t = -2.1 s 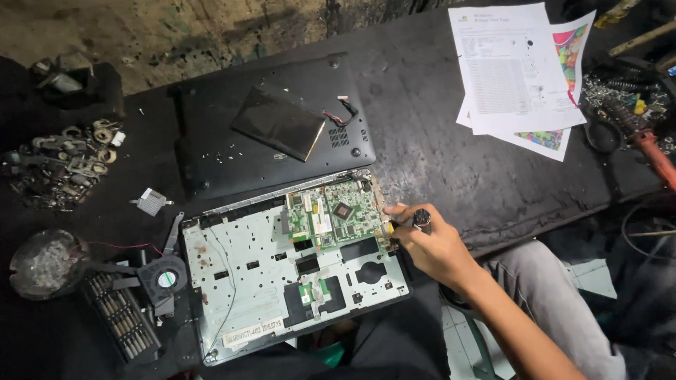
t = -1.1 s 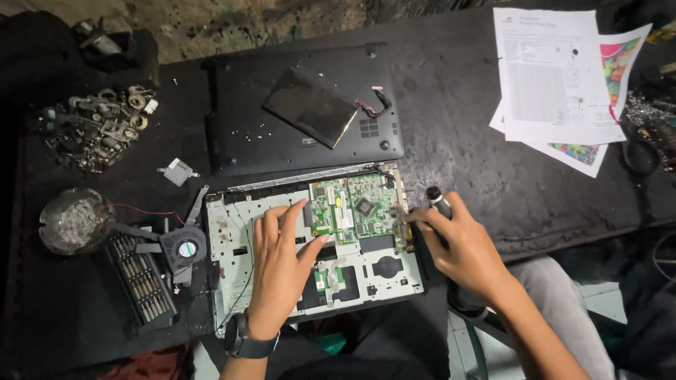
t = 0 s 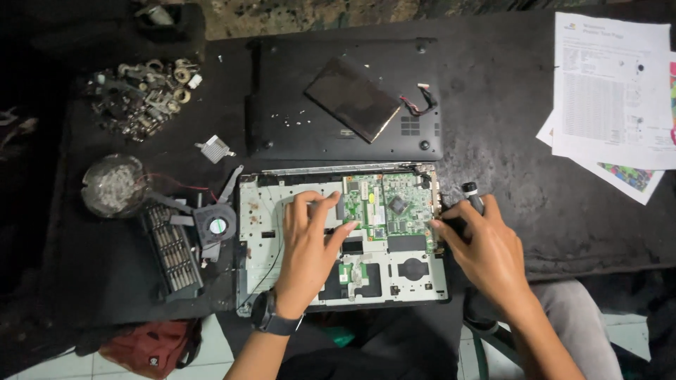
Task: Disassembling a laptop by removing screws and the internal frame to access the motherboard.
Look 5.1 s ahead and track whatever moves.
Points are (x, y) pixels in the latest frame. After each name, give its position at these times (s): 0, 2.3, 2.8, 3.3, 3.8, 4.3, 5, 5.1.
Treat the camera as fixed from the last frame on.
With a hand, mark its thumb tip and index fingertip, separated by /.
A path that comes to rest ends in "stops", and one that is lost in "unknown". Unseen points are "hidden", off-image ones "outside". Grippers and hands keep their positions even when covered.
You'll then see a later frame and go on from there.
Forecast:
black and silver screwdriver: (473, 198) (322, 81) (330, 71) (370, 121) (451, 192) (470, 192) (483, 205) (483, 206)
right hand: (434, 227)/(446, 220) (313, 95)/(342, 59) (316, 83)/(352, 48) (350, 129)/(391, 93) (438, 206)/(484, 162) (456, 203)/(504, 170) (469, 212)/(521, 184) (469, 213)/(521, 184)

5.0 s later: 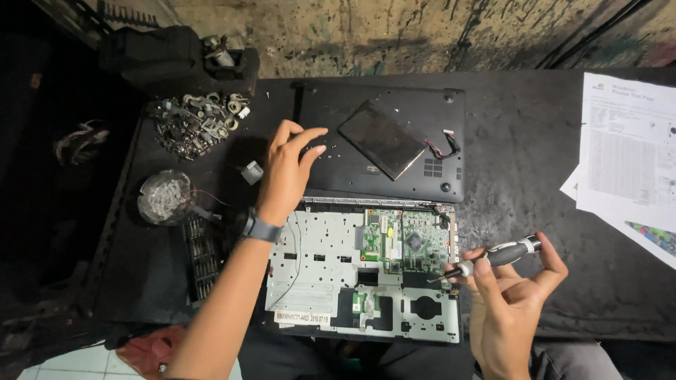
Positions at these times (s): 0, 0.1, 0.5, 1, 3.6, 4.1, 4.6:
black and silver screwdriver: (496, 256) (496, 257) (516, 300) outside (462, 198) stops
left hand: (320, 148)/(325, 131) (317, 149)/(324, 137) (378, 289)/(394, 277) outside unknown
right hand: (482, 262)/(535, 240) (481, 263)/(535, 239) (492, 297)/(570, 293) outside (451, 210)/(471, 181) (457, 208)/(485, 175) (452, 209)/(479, 179)

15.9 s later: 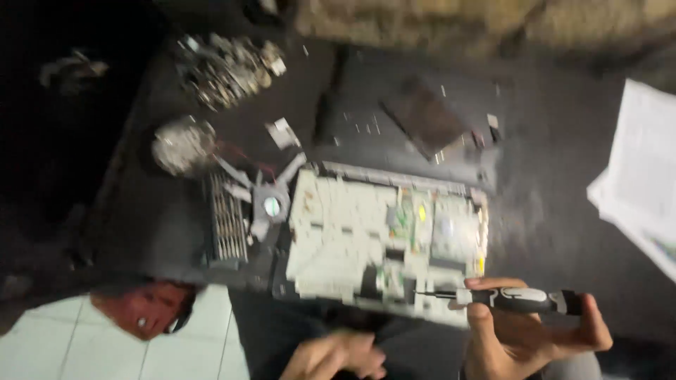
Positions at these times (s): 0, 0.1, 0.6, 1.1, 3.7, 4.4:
black and silver screwdriver: (511, 300) (538, 350) outside outside (324, 147) (315, 152)
left hand: (356, 340)/(386, 329) (386, 353)/(409, 322) outside/(437, 378) outside (307, 373)/outside (262, 325)/(250, 311)
right hand: (482, 294)/(572, 302) (502, 336)/(602, 358) outside outside (314, 160)/(332, 131) (308, 167)/(316, 135)

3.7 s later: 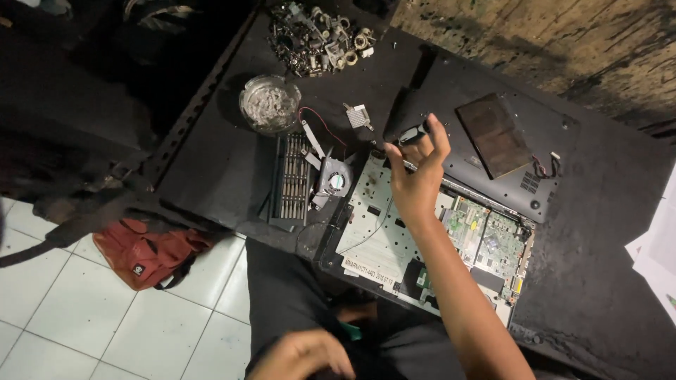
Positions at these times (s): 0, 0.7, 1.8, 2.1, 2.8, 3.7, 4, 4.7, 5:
black and silver screwdriver: (412, 135) (397, 139) (400, 142) (399, 140) (395, 140) (400, 138) (402, 138) (392, 143) (393, 143)
left hand: (340, 346)/(348, 370) (286, 294)/(273, 278) stops
right hand: (392, 146)/(431, 121) (382, 152)/(407, 122) (383, 152)/(411, 122) (384, 155)/(408, 122) (386, 156)/(400, 119) (387, 148)/(409, 119) (386, 150)/(410, 119) (385, 155)/(396, 124) (386, 154)/(395, 123)

